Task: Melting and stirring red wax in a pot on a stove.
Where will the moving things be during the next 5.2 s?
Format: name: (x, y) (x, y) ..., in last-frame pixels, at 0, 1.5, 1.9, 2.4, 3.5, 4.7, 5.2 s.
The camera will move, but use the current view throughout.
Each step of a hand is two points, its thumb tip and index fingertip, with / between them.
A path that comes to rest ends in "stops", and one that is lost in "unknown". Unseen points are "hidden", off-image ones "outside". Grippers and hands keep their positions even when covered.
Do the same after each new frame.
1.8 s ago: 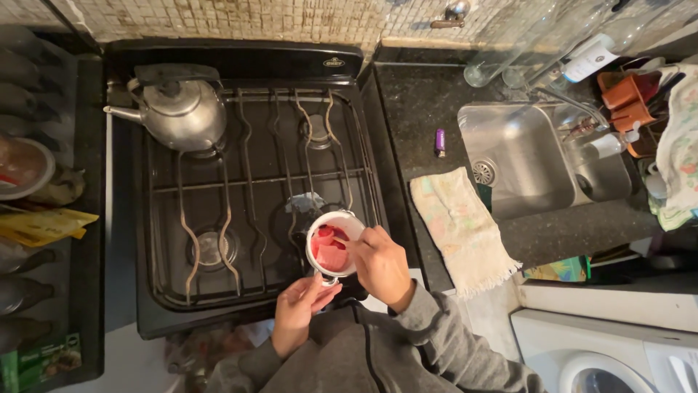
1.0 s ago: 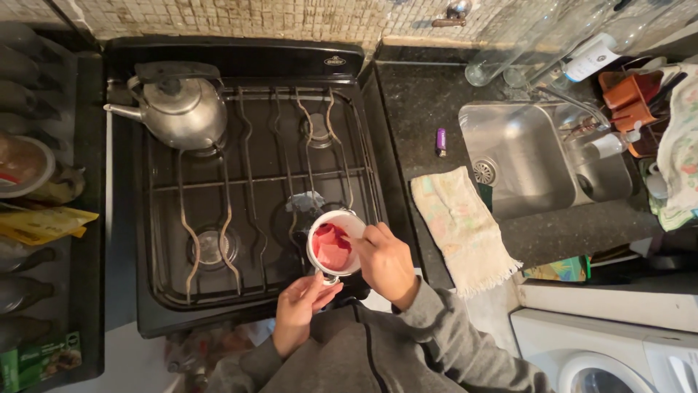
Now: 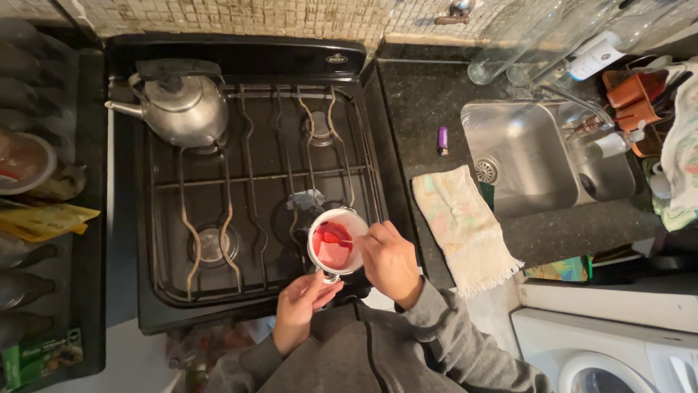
wooden stirring stick: (347, 241) (355, 233) (352, 232) (351, 232) (345, 235) (356, 259) (352, 230)
right hand: (361, 246)/(356, 240) (364, 243)/(359, 234) (365, 243)/(357, 235) (363, 244)/(355, 236) (360, 247)/(345, 235) (368, 286)/(363, 274) (366, 245)/(358, 236)

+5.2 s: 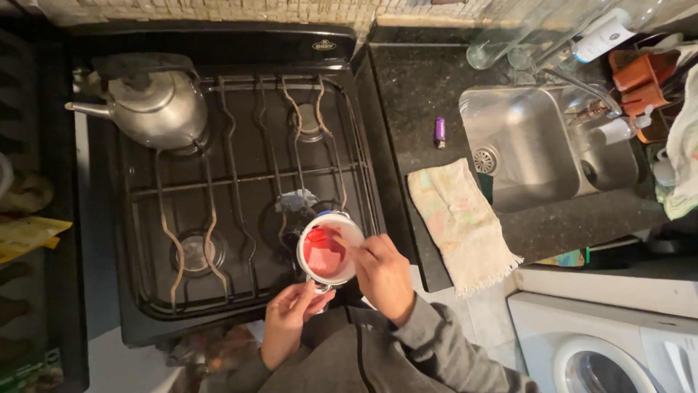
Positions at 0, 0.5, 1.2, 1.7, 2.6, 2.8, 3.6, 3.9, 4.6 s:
wooden stirring stick: (341, 241) (341, 242) (337, 256) (334, 257) (330, 256) (333, 246) stops
right hand: (357, 256)/(348, 248) (355, 253)/(341, 244) (347, 269)/(338, 259) (344, 270)/(336, 262) (342, 273)/(332, 263) (351, 264)/(342, 254) (343, 248)/(337, 240) (344, 251)/(337, 240) (347, 259)/(342, 245)

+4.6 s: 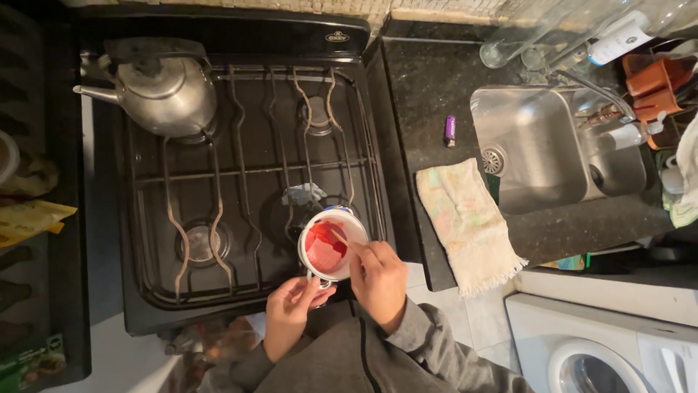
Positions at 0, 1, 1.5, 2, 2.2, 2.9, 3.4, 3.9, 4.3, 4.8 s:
right hand: (356, 257)/(351, 242) (350, 243)/(345, 234) (353, 250)/(345, 236) (353, 249)/(347, 240) (357, 250)/(346, 236) (364, 261)/(344, 240) stops

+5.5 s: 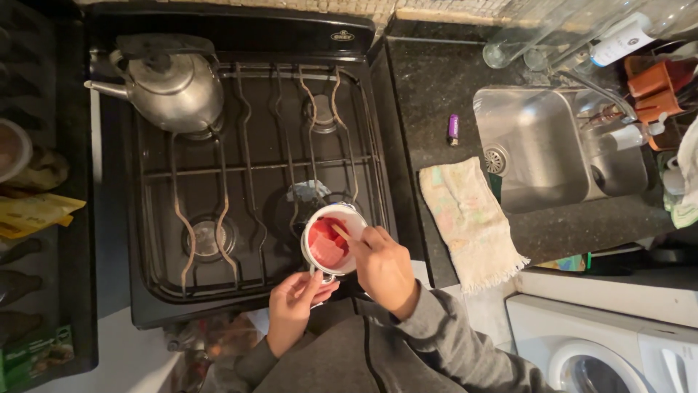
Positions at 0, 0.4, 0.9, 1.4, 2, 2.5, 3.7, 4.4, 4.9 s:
wooden stirring stick: (341, 233) (349, 237) (351, 227) (350, 235) (344, 232) (346, 229) (350, 245) (354, 250) (351, 246)
right hand: (358, 251)/(347, 241) (368, 252)/(356, 243) (367, 241)/(365, 235) (366, 250)/(364, 243) (361, 248)/(358, 237) (362, 246)/(358, 236) (365, 258)/(354, 247) stops

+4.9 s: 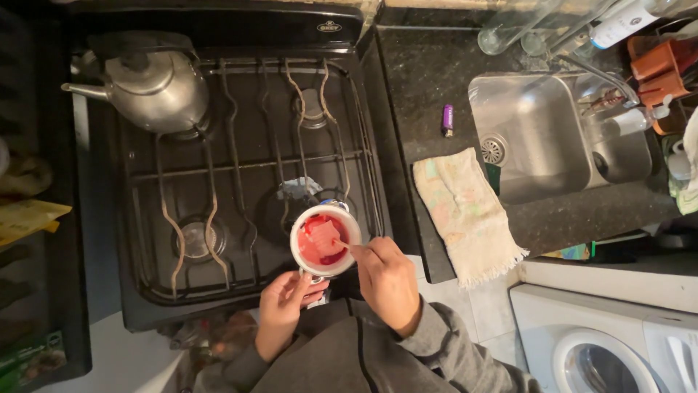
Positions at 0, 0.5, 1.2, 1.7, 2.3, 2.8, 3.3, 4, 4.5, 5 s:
small white pot: (326, 240) (327, 238) (329, 229) stops
wooden stirring stick: (342, 243) (335, 261) (332, 253) (323, 242) (315, 234) (316, 237) (337, 228) (349, 238) (346, 243) (331, 221)
left hand: (307, 278)/(311, 280) (308, 277)/(312, 276) (311, 267)/(317, 265) stops
right hand: (360, 259)/(351, 247) (352, 270)/(343, 261) (352, 266)/(339, 257) (341, 252)/(329, 243) (332, 247)/(315, 232) (337, 252)/(324, 244) (347, 232)/(337, 225) (364, 242)/(359, 242) (361, 248)/(350, 243) (348, 229)/(337, 223)

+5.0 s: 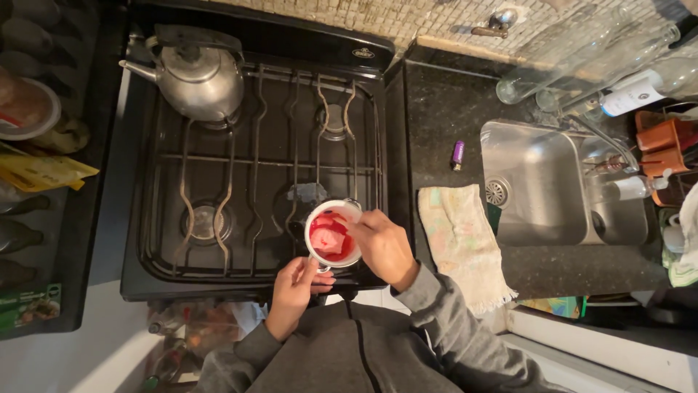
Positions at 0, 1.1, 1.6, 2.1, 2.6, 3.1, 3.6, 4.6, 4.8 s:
wooden stirring stick: (341, 222) (345, 225) (344, 231) (340, 241) (342, 246) (348, 235) (340, 234) (351, 244) (340, 256)
right hand: (356, 233)/(347, 225) (357, 232)/(351, 226) (361, 237)/(355, 235) (354, 246)/(345, 240) (356, 253)/(343, 247) (369, 239)/(360, 235) (354, 240)/(346, 234) (360, 247)/(356, 244) (354, 257)/(346, 252)

